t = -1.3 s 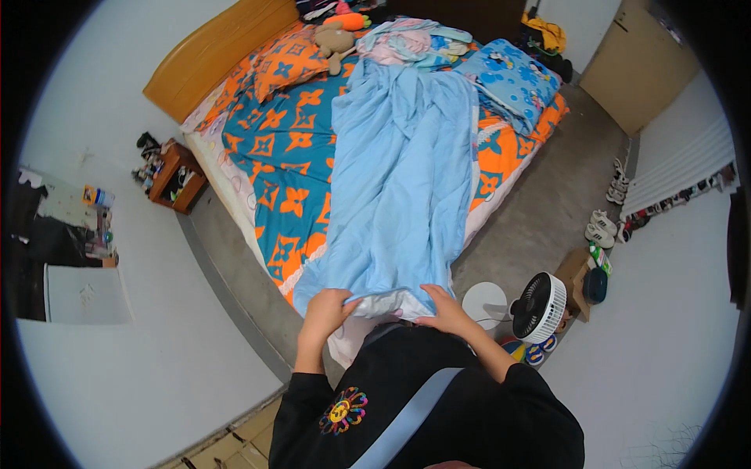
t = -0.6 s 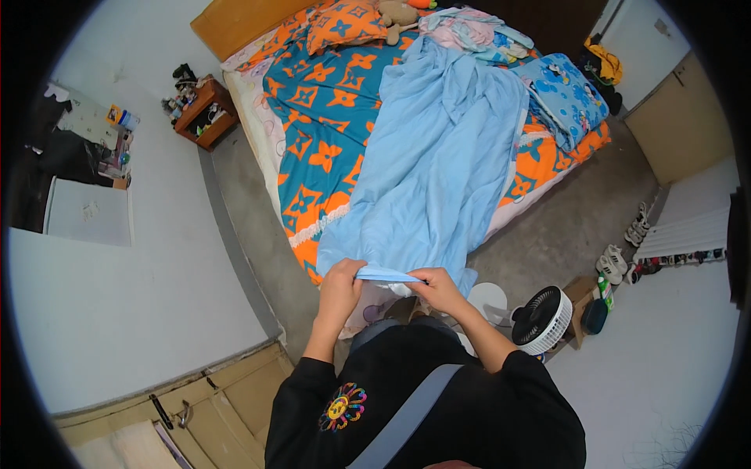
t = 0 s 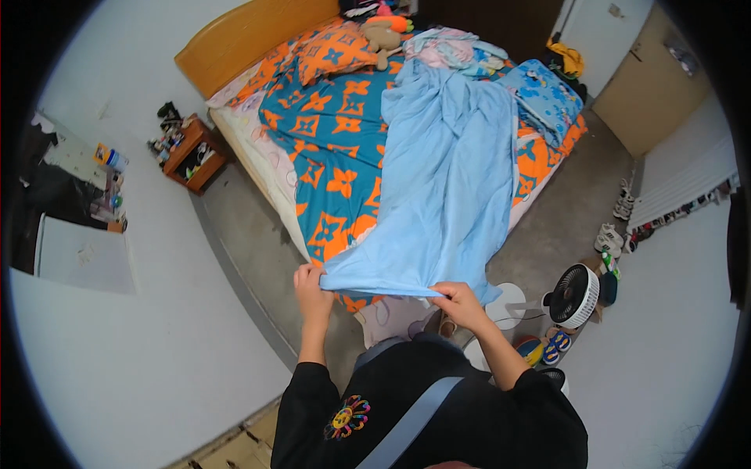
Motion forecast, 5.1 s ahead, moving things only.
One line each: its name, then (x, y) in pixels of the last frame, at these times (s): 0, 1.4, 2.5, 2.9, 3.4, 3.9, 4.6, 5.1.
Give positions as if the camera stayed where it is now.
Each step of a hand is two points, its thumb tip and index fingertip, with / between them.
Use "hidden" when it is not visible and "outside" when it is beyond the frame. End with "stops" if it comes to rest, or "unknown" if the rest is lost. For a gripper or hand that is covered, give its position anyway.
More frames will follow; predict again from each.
light blue blanket with white cartoon-print side: (444, 182) (415, 184) (381, 181) (402, 188) (398, 191) (395, 173) (378, 181) (372, 188)
left hand: (324, 280)/(324, 272) (325, 293)/(332, 281) (311, 279)/(319, 275) (304, 265)/(312, 261) (330, 309)/(340, 302) (308, 250)/(319, 253) (293, 237)/(298, 243) (285, 210)/(289, 211)
right hand: (431, 297)/(425, 293) (371, 299)/(366, 291) (324, 286)/(325, 275) (358, 304)/(359, 296) (332, 310)/(338, 297) (307, 274)/(316, 266) (268, 249)/(273, 248) (255, 259)/(259, 261)

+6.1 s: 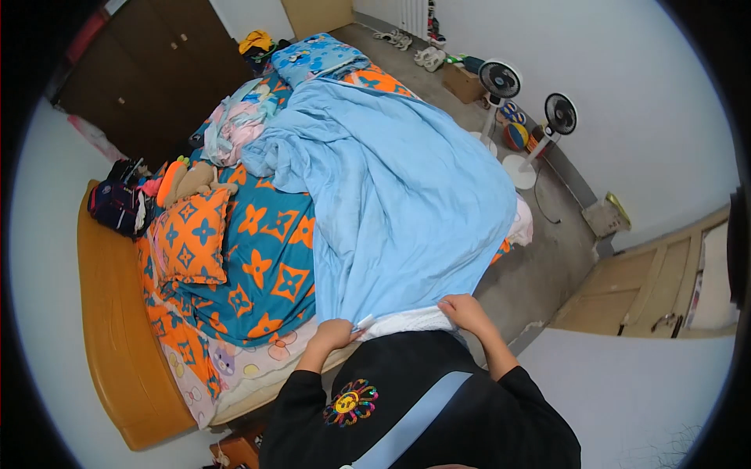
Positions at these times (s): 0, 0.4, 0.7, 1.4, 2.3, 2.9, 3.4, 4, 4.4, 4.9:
light blue blanket with white cartoon-print side: (393, 190) (381, 189) (390, 184) (396, 185) (355, 208) (347, 197) (337, 185) (330, 178) (311, 175) (300, 184)
left hand: (363, 335)/(347, 336) (401, 319)/(394, 313) (403, 322)/(405, 312) (345, 300)/(345, 298) (287, 325)/(290, 318) (323, 325)/(324, 323) (324, 332)/(324, 331) (290, 268)/(289, 269) (285, 272)/(286, 265) (265, 280)/(271, 277)
right hand: (441, 305)/(443, 304) (423, 318)/(423, 299) (403, 320)/(400, 306) (420, 309)/(420, 312) (368, 337)/(372, 334) (330, 314)/(332, 305) (307, 292)/(313, 291) (293, 302)/(295, 303) (282, 249)/(288, 239) (250, 257)/(248, 253)

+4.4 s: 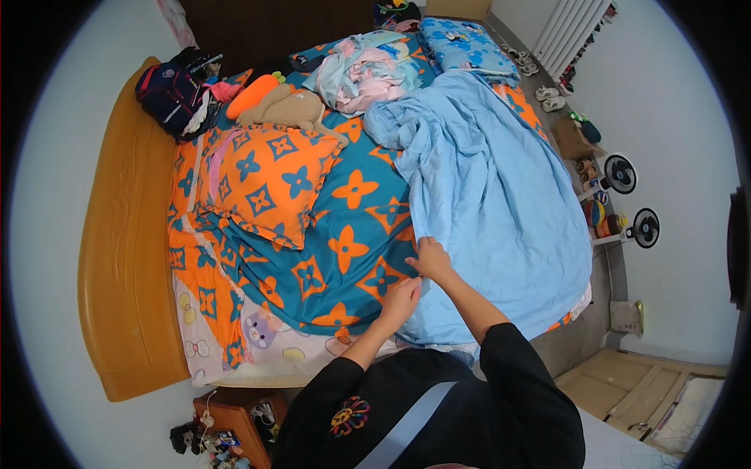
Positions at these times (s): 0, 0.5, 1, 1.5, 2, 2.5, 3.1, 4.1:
light blue blanket with white cartoon-print side: (487, 199) (470, 200) (459, 199) (464, 193) (436, 190) (401, 191) (428, 207) (456, 233)
left hand: (420, 288)/(421, 280) (380, 281)/(386, 279) (361, 244)/(358, 233) (402, 270)/(410, 252) (363, 256)/(363, 245) (284, 235)/(289, 244) (331, 271)/(321, 263) (397, 364)/(400, 354)
right hand: (411, 253)/(420, 245) (368, 245)/(364, 238) (368, 242)/(366, 241) (414, 217)/(412, 200) (361, 168)/(364, 169) (286, 168)/(283, 158) (410, 263)/(407, 252) (450, 350)/(449, 342)

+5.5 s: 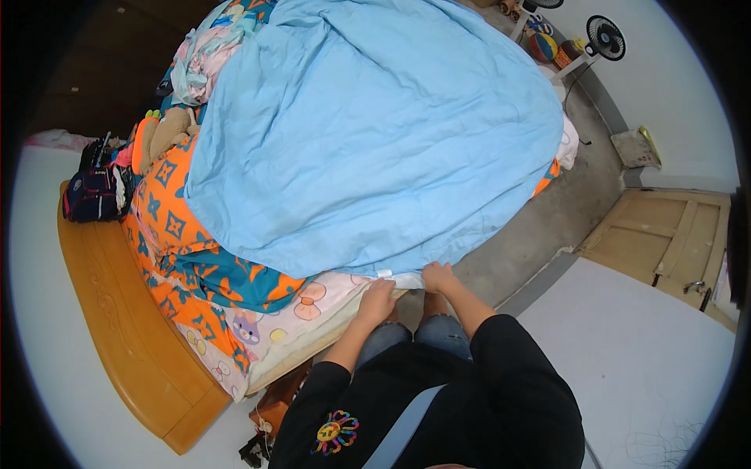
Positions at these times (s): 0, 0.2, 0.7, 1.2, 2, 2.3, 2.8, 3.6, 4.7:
light blue blanket with white cartoon-print side: (375, 135) (374, 136) (378, 127) (371, 121) (332, 133) (329, 129) (359, 112) (406, 64) (446, 37)
left hand: (391, 299)/(393, 283) (395, 300)/(397, 280) (398, 296)/(392, 295) (340, 291)/(339, 296) (408, 239)/(392, 229) (386, 243)/(372, 221) (372, 206)/(366, 204) (431, 182)/(425, 177) (432, 63)/(430, 59)
right hand: (431, 285)/(426, 280) (414, 294)/(410, 289) (435, 259)/(437, 252) (483, 209)/(489, 199) (407, 291)/(403, 280) (422, 276)/(421, 258) (454, 257)/(463, 255) (497, 159)/(493, 153) (536, 100)/(533, 104)

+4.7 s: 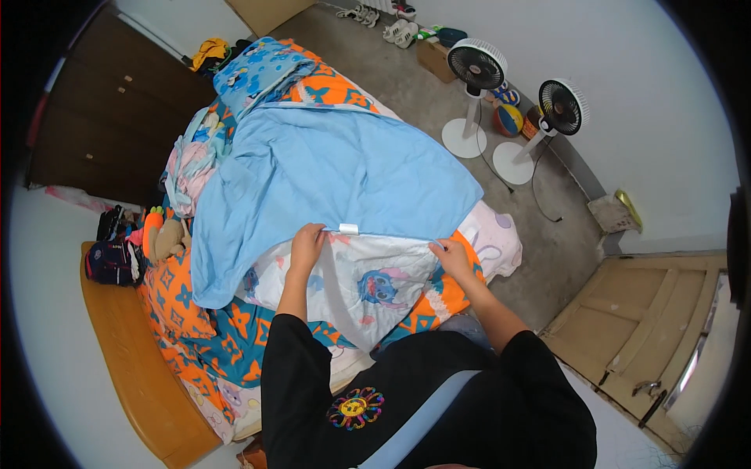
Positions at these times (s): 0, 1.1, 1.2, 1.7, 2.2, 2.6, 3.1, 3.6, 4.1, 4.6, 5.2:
light blue blanket with white cartoon-print side: (334, 202) (365, 162) (366, 164) (360, 177) (359, 170) (320, 164) (278, 231) (247, 301) (246, 302) (244, 308) (252, 301)
left hand: (322, 233)/(323, 227) (420, 149)/(420, 145) (421, 157)/(421, 152) (441, 218)/(443, 200) (455, 236)/(454, 213) (442, 231)/(424, 205) (404, 275)/(387, 252) (355, 349)/(344, 334) (360, 346)/(346, 331) (339, 331)/(332, 318) (339, 329)/(328, 326)
right hand: (429, 245)/(430, 245) (483, 192)/(482, 194) (484, 193)/(484, 194) (473, 198)/(472, 203) (467, 193)/(470, 193) (428, 208)/(429, 205) (394, 279)/(390, 249) (353, 341)/(328, 336) (351, 331)/(344, 331) (334, 320)/(309, 331) (298, 298)/(292, 297)

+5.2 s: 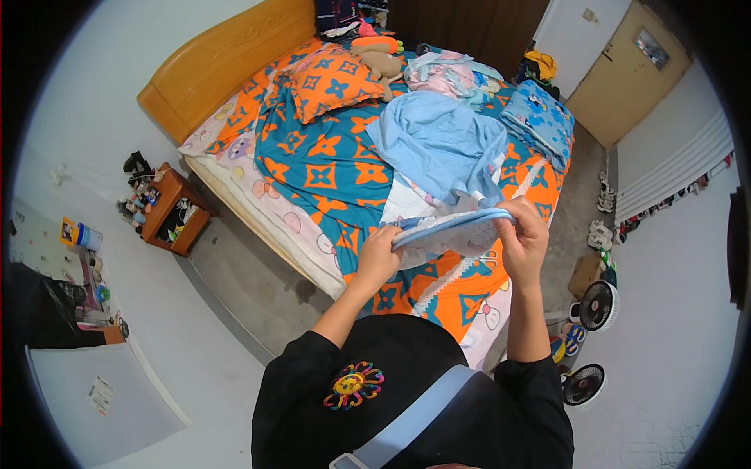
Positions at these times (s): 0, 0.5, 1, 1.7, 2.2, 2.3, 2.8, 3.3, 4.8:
light blue blanket with white cartoon-print side: (441, 170) (429, 174) (436, 180) (435, 185) (434, 186) (434, 185) (433, 183) (439, 188) (324, 122)
left hand: (400, 247)/(402, 236) (378, 263)/(373, 255) (377, 250)/(376, 239) (336, 227)/(335, 218) (326, 225)/(330, 219) (315, 219)/(321, 213) (399, 238)/(401, 213) (403, 259)/(407, 254) (241, 153)/(239, 157)
right hand: (494, 216)/(495, 212) (523, 211)/(517, 208) (572, 227)/(566, 223) (605, 250)/(602, 245) (611, 264)/(608, 259) (611, 263)/(608, 259) (559, 235)/(554, 231) (544, 243)/(538, 239) (377, 137)/(375, 138)

